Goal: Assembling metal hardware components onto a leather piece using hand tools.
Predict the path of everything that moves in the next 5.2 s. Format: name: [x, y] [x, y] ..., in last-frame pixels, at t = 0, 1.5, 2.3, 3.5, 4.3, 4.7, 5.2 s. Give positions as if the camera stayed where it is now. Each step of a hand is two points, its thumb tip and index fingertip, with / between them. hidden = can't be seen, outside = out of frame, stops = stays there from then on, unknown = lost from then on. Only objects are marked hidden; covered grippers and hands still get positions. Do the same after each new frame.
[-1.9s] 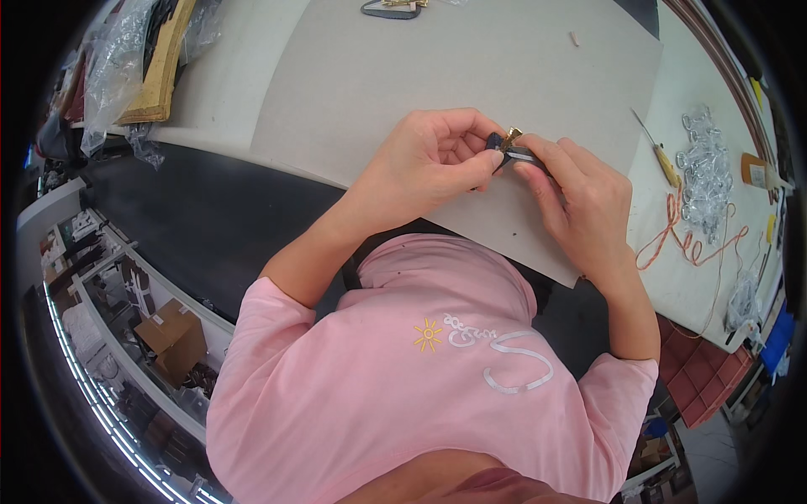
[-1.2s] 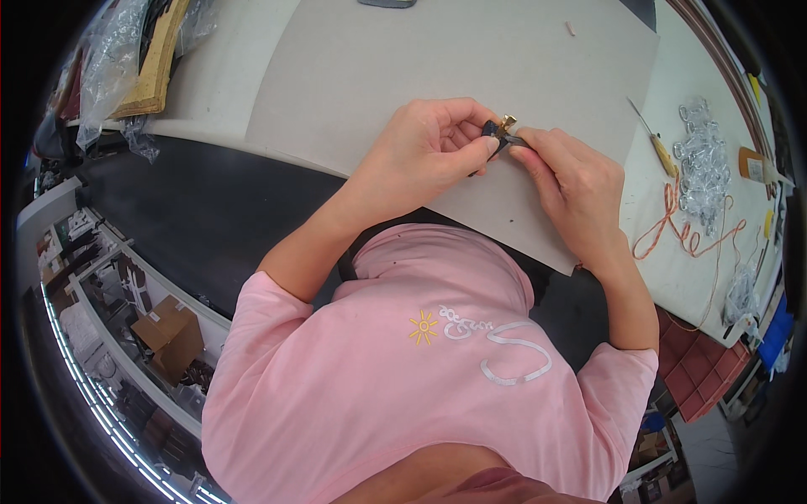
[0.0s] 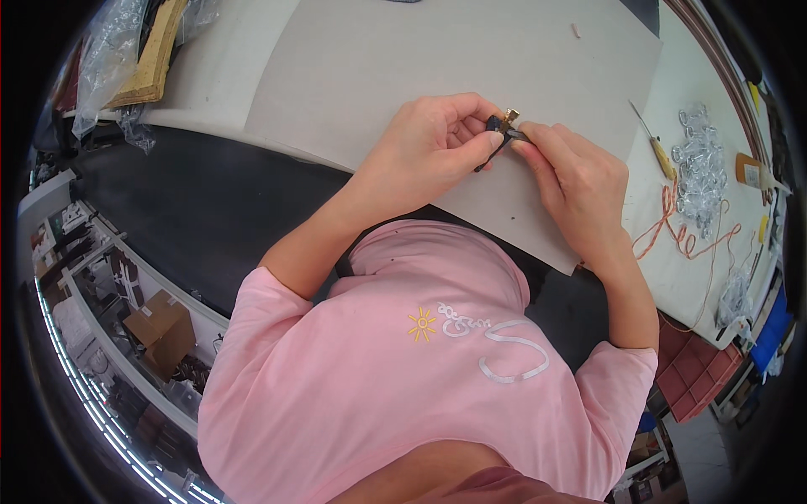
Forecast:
black triangular leather piece with gold clip: [498, 134] [492, 115] [488, 116] [513, 143] [494, 132] stops
thread snips with dark blades: [522, 137] [577, 178] [551, 172] [596, 175] [559, 162] [550, 161] [544, 162]
left hand: [499, 141]/[504, 133] [486, 122]/[496, 103] [487, 121]/[489, 101] [512, 147]/[515, 118] [507, 141]/[519, 142] [506, 145]/[520, 143] [509, 149]/[519, 147]
right hand: [519, 146]/[530, 137] [538, 194]/[517, 165] [540, 164]/[507, 94] [538, 164]/[549, 152] [538, 166]/[547, 145] [531, 164]/[542, 147] [527, 167]/[538, 155]

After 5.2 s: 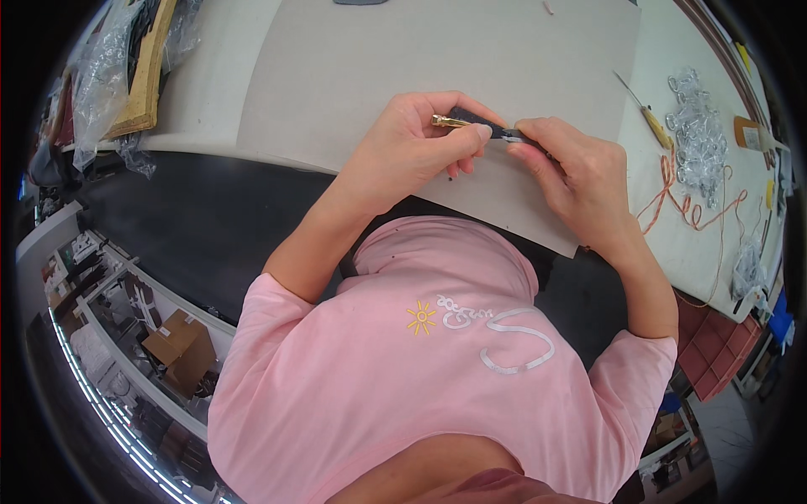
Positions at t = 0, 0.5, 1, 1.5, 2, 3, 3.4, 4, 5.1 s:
black triangular leather piece with gold clip: [472, 122] [475, 122] [474, 125] [473, 121] [480, 115] [475, 100] [477, 106] [474, 104] [471, 116]
thread snips with dark blades: [530, 142] [536, 144] [529, 145] [599, 129] [567, 121] [549, 93] [557, 98] [560, 92] [564, 127]
left hand: [490, 132]/[502, 130] [497, 135]/[506, 134] [495, 135]/[505, 134] [490, 129]/[504, 130] [490, 121]/[501, 109] [480, 106]/[477, 76] [479, 111]/[472, 97] [477, 111]/[465, 100] [468, 127]/[472, 110]
right hand: [512, 150]/[523, 136] [516, 151]/[529, 139] [511, 151]/[522, 141] [560, 125]/[559, 121] [528, 119]/[519, 119] [512, 85]/[494, 86] [510, 92]/[500, 96] [514, 88]/[502, 95] [558, 129]/[538, 114]

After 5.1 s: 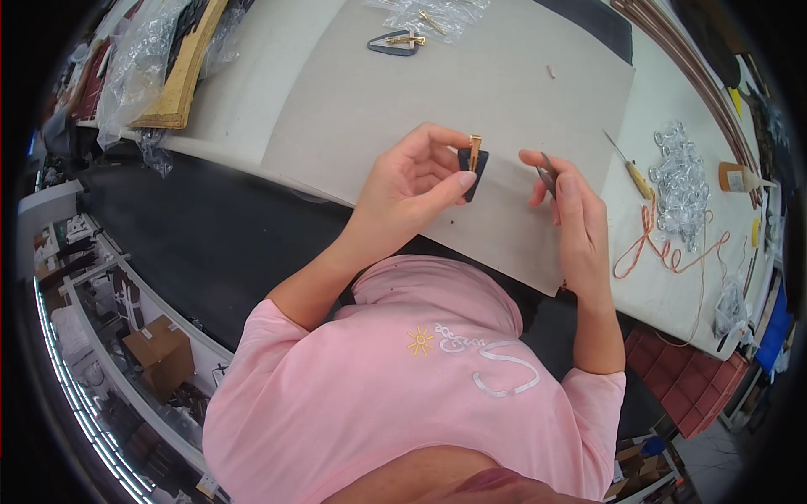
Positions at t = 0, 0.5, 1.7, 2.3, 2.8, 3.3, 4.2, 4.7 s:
black triangular leather piece with gold clip: [473, 168] [443, 181] [445, 188] stops
thread snips with dark blades: [551, 180] [508, 182] [483, 173] [472, 170] [479, 172] [477, 173] [486, 165] [480, 168]
left hand: [470, 177]/[474, 162] [415, 192]/[436, 163] [414, 201]/[446, 181] stops
right hand: [546, 181]/[530, 168] [503, 188]/[501, 179] [468, 176]/[474, 169] [469, 174]/[471, 168] [468, 173]/[478, 171] [470, 174]/[476, 169] [478, 171]/[481, 161] [476, 172]/[480, 166]

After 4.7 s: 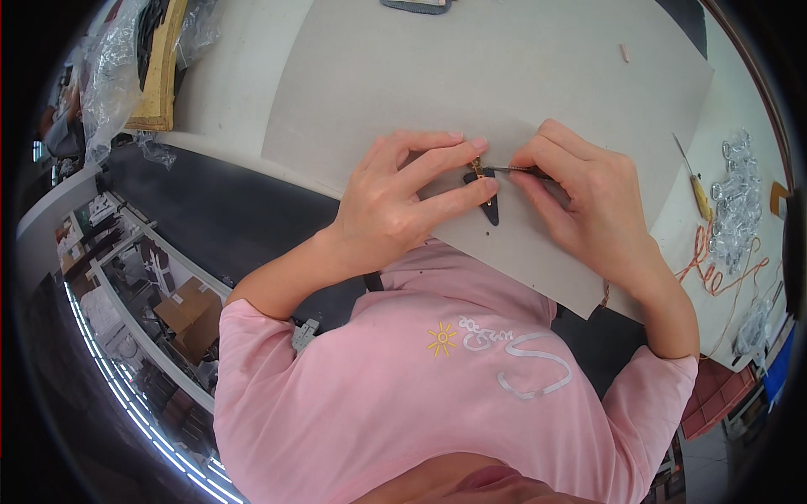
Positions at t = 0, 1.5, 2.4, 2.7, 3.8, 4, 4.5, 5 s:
black triangular leather piece with gold clip: [484, 190] [486, 187] [475, 116] [516, 172] [532, 169] stops
thread snips with dark blades: [531, 171] [532, 177] [509, 331] [581, 234] [576, 189] [576, 189] [566, 181] [592, 192]
left hand: [448, 195]/[489, 183] [453, 189]/[488, 181] [469, 136]/[461, 111] [506, 188]/[517, 167] [521, 194]/[536, 167] stops
right hand: [526, 175]/[531, 170] [522, 176]/[534, 171] [524, 315]/[456, 294] [545, 205]/[538, 194] [560, 194]/[569, 172] [558, 194]/[571, 173] stops

